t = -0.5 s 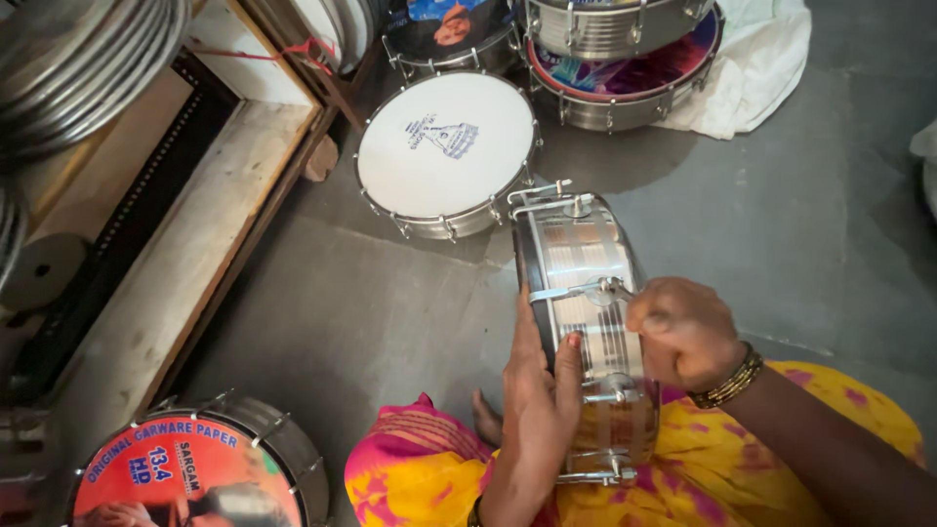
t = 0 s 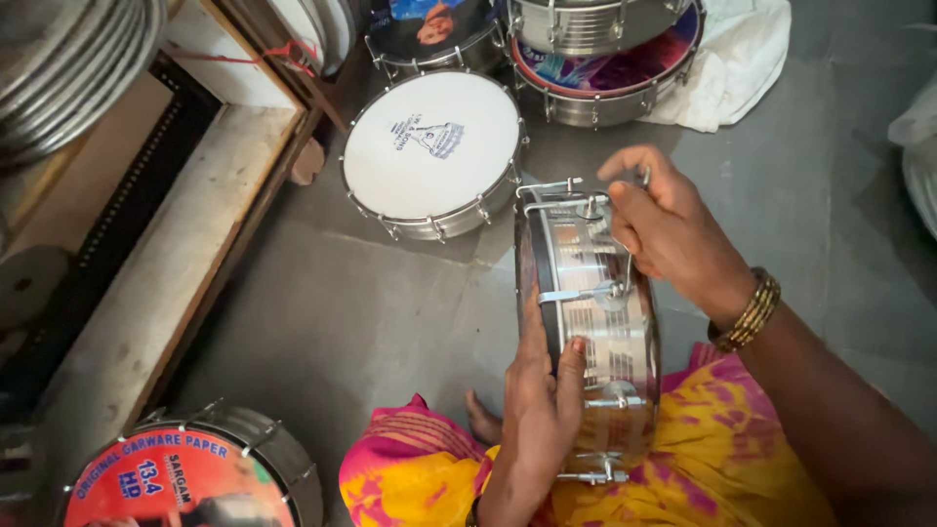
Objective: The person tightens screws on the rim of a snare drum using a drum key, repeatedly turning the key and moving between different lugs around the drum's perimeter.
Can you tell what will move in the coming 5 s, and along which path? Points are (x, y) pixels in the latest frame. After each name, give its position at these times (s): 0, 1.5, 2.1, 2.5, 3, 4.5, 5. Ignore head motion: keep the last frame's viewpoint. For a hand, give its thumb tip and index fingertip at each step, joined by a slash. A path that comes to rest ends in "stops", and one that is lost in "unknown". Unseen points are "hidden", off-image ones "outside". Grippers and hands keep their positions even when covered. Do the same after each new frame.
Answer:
steel snare drum with dark printed head: (589, 331) (585, 343) (594, 329) (597, 334) (589, 322) (584, 350) (580, 353)
metal drum key: (631, 255) (640, 274) (636, 285) (648, 264) (667, 271) (685, 294) (681, 297)
left hand: (574, 342)/(536, 281) (567, 349)/(528, 287) (574, 350)/(538, 288) (580, 344)/(545, 282) (578, 347)/(540, 288) (560, 330)/(499, 270) (565, 315)/(531, 304)
right hand: (615, 191)/(606, 185) (667, 204)/(666, 173) (639, 218)/(632, 195) (666, 186)/(653, 158) (672, 239)/(670, 215) (696, 256)/(688, 244) (696, 260)/(689, 250)

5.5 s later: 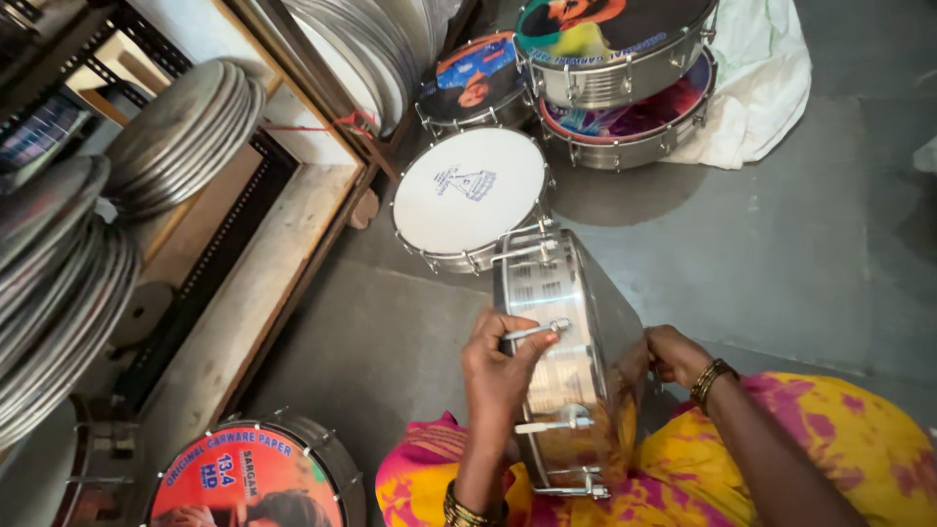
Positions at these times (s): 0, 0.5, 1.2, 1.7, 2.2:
steel snare drum with dark printed head: (568, 362) (589, 327) (572, 345) (552, 355) (529, 350)
metal drum key: (670, 327) (659, 335) (663, 330) (639, 321) (609, 341)
left hand: (552, 335)/(530, 333) (606, 335)/(590, 327) (557, 318)/(524, 272) (556, 365)/(509, 314) (523, 373)/(476, 324)
right hand: (646, 337)/(646, 349) (657, 291)/(639, 290) (656, 294)/(647, 283) (658, 306)/(674, 288) (635, 348)/(647, 327)

